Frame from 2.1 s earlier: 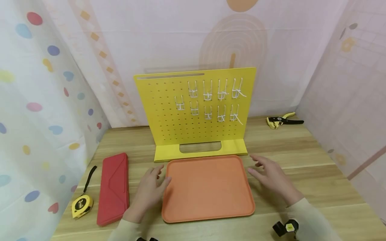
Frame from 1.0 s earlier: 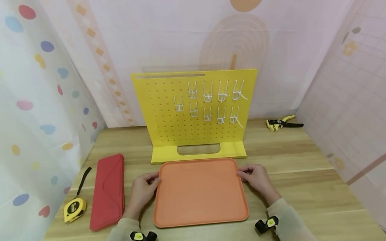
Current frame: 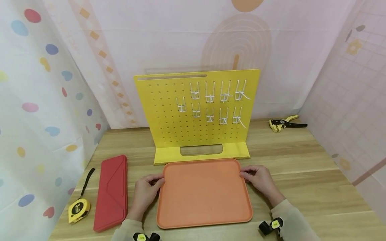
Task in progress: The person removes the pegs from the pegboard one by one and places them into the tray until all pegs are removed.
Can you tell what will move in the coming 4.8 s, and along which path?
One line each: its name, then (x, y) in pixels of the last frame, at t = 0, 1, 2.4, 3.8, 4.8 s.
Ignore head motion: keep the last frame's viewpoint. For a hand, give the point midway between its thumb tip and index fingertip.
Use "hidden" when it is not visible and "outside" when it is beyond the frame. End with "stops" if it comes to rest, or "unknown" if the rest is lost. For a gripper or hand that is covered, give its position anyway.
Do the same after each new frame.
white wire peg hook: (241, 92) (241, 92) (241, 92) (247, 95) (228, 144)
right hand: (230, 172) (242, 142) (230, 95) (238, 97) (222, 144)

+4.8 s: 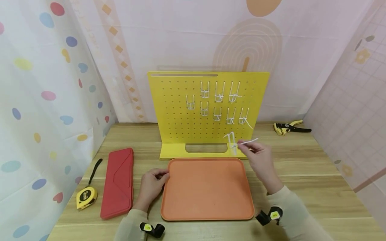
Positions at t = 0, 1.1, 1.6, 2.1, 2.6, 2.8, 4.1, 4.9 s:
white wire peg hook: (234, 144) (186, 167) (184, 169) stops
right hand: (229, 143) (178, 163) (176, 165) (175, 165) (175, 165) (175, 165) (184, 161) (237, 125)

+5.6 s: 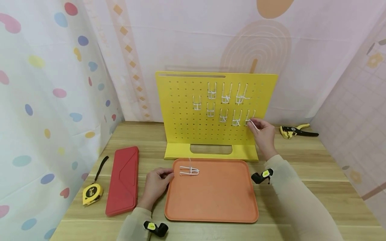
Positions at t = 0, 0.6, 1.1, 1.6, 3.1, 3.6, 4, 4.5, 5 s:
white wire peg hook: (250, 119) (250, 119) (251, 119) (253, 122) (218, 166) (193, 183) (189, 184) stops
right hand: (239, 120) (240, 121) (240, 121) (243, 124) (210, 165) (185, 181) (180, 182) stops

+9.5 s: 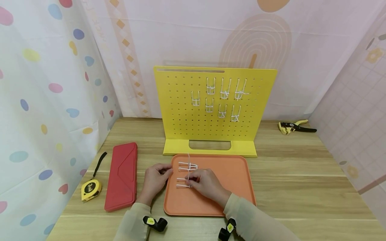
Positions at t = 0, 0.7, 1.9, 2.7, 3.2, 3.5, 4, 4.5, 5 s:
white wire peg hook: (241, 91) (241, 91) (241, 92) (241, 91) (241, 90) (244, 93) (247, 122) (241, 157) (220, 172)
right hand: (176, 181) (182, 175) (231, 95) (229, 93) (229, 92) (232, 96) (240, 124) (232, 157) (212, 172)

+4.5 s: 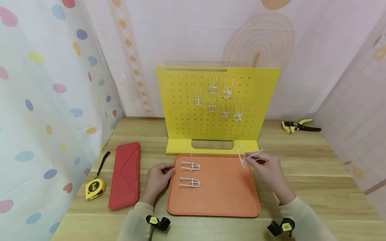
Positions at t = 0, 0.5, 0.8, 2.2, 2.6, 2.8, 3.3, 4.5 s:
white wire peg hook: (245, 157) (223, 172) (211, 183) (188, 198) stops
right hand: (236, 158) (215, 172) (204, 182) (179, 195) stops

